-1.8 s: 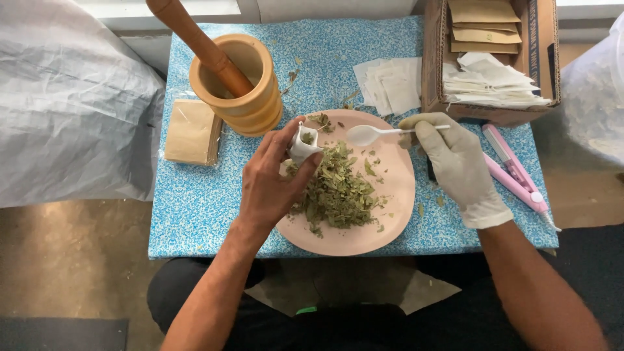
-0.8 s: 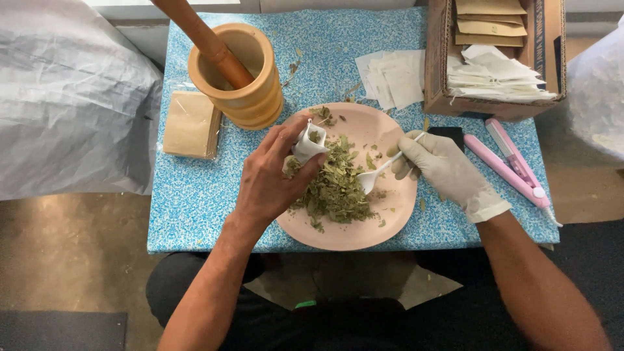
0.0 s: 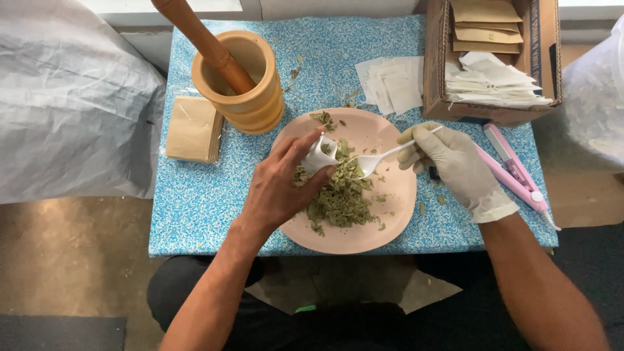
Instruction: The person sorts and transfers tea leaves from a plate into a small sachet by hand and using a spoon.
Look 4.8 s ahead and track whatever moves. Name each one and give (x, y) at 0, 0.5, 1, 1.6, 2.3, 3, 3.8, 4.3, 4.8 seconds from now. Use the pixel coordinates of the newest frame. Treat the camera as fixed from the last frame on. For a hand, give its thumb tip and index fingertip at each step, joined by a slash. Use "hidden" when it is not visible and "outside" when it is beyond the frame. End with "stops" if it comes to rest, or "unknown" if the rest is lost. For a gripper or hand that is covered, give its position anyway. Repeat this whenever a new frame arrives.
white plastic spoon: (387, 154) (406, 138) (389, 147) (396, 140) (373, 159) (400, 128) (385, 129) (377, 135) (374, 139)
small white tea sachet: (321, 155) (334, 164) (335, 162) (308, 141) (308, 143) (326, 158) (330, 158) (326, 154) (323, 150)
left hand: (332, 169)/(321, 129) (345, 179)/(338, 140) (348, 177)/(337, 137) (322, 154)/(303, 110) (321, 157)/(304, 113) (336, 172)/(326, 129) (343, 173)/(324, 129) (339, 168)/(316, 127) (337, 164)/(313, 124)
right hand: (413, 127)/(400, 141) (448, 119)/(427, 126) (427, 154)/(409, 146) (425, 118)/(411, 129) (392, 134)/(380, 144) (438, 110)/(416, 119) (419, 128)/(404, 126) (406, 144)/(396, 135) (397, 155)/(389, 142)

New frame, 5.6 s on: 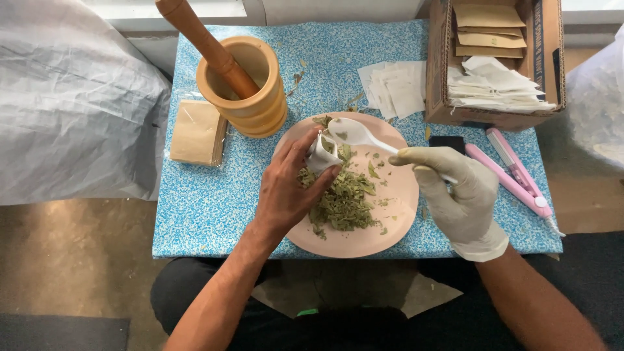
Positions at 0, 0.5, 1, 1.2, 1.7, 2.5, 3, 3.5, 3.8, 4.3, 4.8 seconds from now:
white plastic spoon: (382, 145) (399, 130) (375, 143) (371, 156) (390, 138) (390, 150) (381, 157) (383, 154) (393, 142) (377, 172) (367, 181)
left hand: (339, 169)/(317, 126) (332, 162)/(312, 126) (331, 162)/(308, 120) (332, 164)/(304, 112) (335, 164)/(311, 119) (345, 176)/(329, 128) (345, 174)/(330, 128) (345, 175)/(329, 128) (338, 169)/(323, 128) (334, 170)/(309, 119) (336, 173)/(312, 127)
right hand: (416, 163)/(402, 150) (432, 129)/(416, 126) (399, 136)/(388, 134) (389, 145)/(377, 148) (422, 123)/(406, 130) (418, 148)/(402, 146) (402, 172)/(393, 163) (412, 171)/(398, 160) (421, 137)/(409, 135) (401, 170)/(395, 164) (389, 193)/(386, 181)

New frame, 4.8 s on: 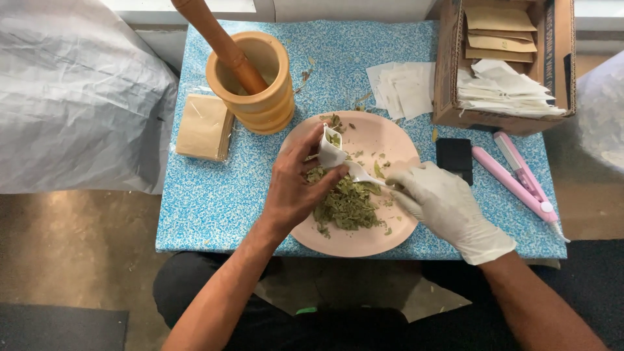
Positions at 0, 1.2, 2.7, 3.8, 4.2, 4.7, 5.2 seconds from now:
small white tea sachet: (331, 149) (372, 160) (366, 169) (361, 161) (366, 155) (359, 161) (332, 144)
left hand: (343, 172)/(320, 124) (363, 183)/(359, 139) (353, 169)/(352, 165) (358, 176)/(354, 155) (363, 180)/(358, 158) (345, 167)/(347, 157) (320, 154)/(324, 143)
right hand: (394, 193)/(392, 181) (380, 156)/(387, 149) (367, 176)/(372, 150) (379, 162)/(371, 165) (358, 175)/(362, 172) (367, 172)/(365, 161) (492, 185)/(476, 169)

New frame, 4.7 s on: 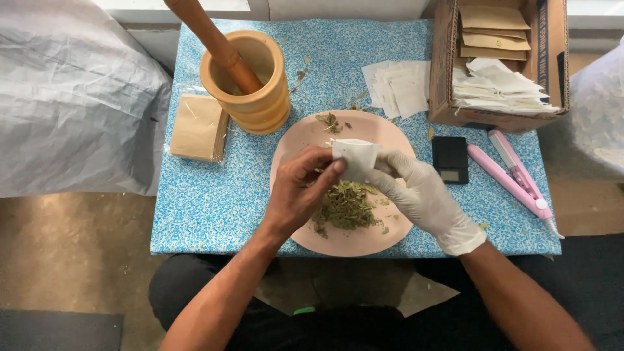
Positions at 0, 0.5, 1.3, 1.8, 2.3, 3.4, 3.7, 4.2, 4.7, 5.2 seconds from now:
small white tea sachet: (355, 160) (328, 143) (333, 144) (333, 145) (337, 140) (344, 140) (435, 135) (445, 147) (451, 151) (451, 151)
left hand: (341, 166)/(343, 156) (316, 153)/(320, 142) (320, 154)/(325, 142) (318, 150)/(325, 138) (334, 160)/(330, 151) (343, 168)/(332, 129) (322, 153)/(312, 116) (322, 152)/(312, 117) (321, 152)/(315, 121) (318, 150)/(320, 132)
right hand: (363, 171)/(361, 160) (487, 183)/(472, 167) (476, 176)/(466, 162) (359, 164)/(360, 142) (344, 160)/(348, 138) (354, 154)/(353, 145) (448, 143)/(448, 137) (455, 153)/(453, 145) (500, 128)/(488, 122) (508, 97)/(494, 97)

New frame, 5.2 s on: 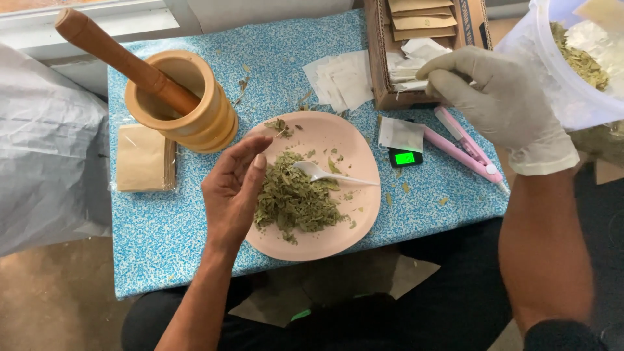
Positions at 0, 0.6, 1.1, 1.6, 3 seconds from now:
small white tea sachet: (401, 135) (401, 135) (401, 135) (399, 134) (272, 156)
left hand: (263, 160)/(264, 140) (262, 158)/(266, 142) (259, 157)/(264, 140) (258, 157)/(264, 141) (286, 176)/(266, 137)
right hand: (436, 75)/(424, 77) (422, 117)/(416, 116) (408, 131)/(412, 123) (401, 138)/(409, 126) (325, 151)/(317, 142)

